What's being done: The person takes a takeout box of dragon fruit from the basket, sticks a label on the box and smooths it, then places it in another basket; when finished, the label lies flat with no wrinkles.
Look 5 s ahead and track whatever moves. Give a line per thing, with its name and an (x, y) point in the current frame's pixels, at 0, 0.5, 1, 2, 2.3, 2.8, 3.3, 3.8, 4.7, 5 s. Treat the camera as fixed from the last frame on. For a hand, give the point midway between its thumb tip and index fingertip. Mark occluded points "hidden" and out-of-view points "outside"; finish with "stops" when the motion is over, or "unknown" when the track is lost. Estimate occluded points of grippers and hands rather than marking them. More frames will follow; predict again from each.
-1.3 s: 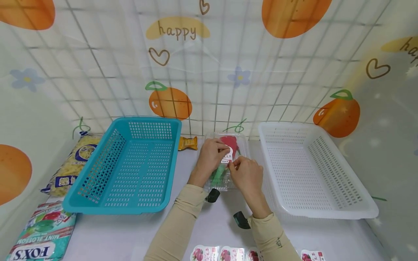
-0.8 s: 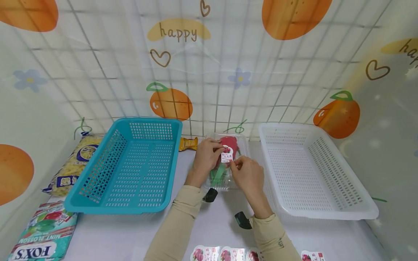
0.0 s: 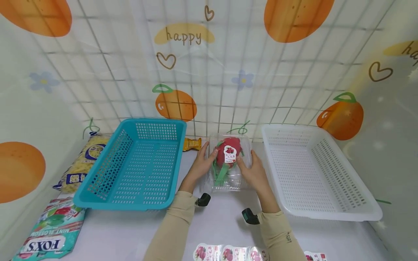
clear plastic box of dragon fruit: (230, 162) (230, 162) (230, 163) (227, 157) (230, 155) (228, 153) (219, 153) (203, 154) (167, 154) (153, 156)
white dragon fruit label sticker: (230, 154) (230, 154) (230, 154) (229, 148) (232, 146) (229, 144) (220, 143) (204, 143) (168, 144) (154, 145)
left hand: (211, 145) (212, 146) (211, 147) (208, 139) (210, 137) (207, 137) (198, 138) (181, 139) (144, 140) (130, 140)
right hand: (244, 154) (243, 156) (244, 155) (247, 152) (251, 150) (251, 148) (241, 147) (226, 147) (192, 147) (177, 150)

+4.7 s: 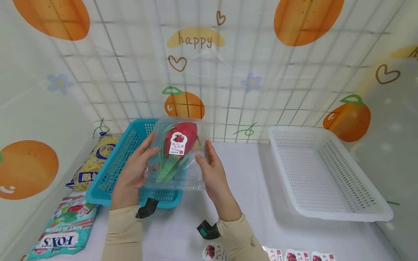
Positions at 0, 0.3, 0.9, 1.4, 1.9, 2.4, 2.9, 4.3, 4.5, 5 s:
clear plastic box of dragon fruit: (177, 153) (164, 154) (148, 155) (146, 155) (147, 157) (147, 161) stops
white dragon fruit label sticker: (178, 144) (164, 144) (147, 145) (145, 146) (144, 149) (145, 153) (146, 157) stops
left hand: (155, 139) (142, 139) (127, 142) (122, 145) (125, 149) (125, 152) (125, 156) (130, 157) stops
right hand: (201, 147) (187, 149) (166, 161) (162, 161) (160, 164) (158, 169) (153, 174) stops

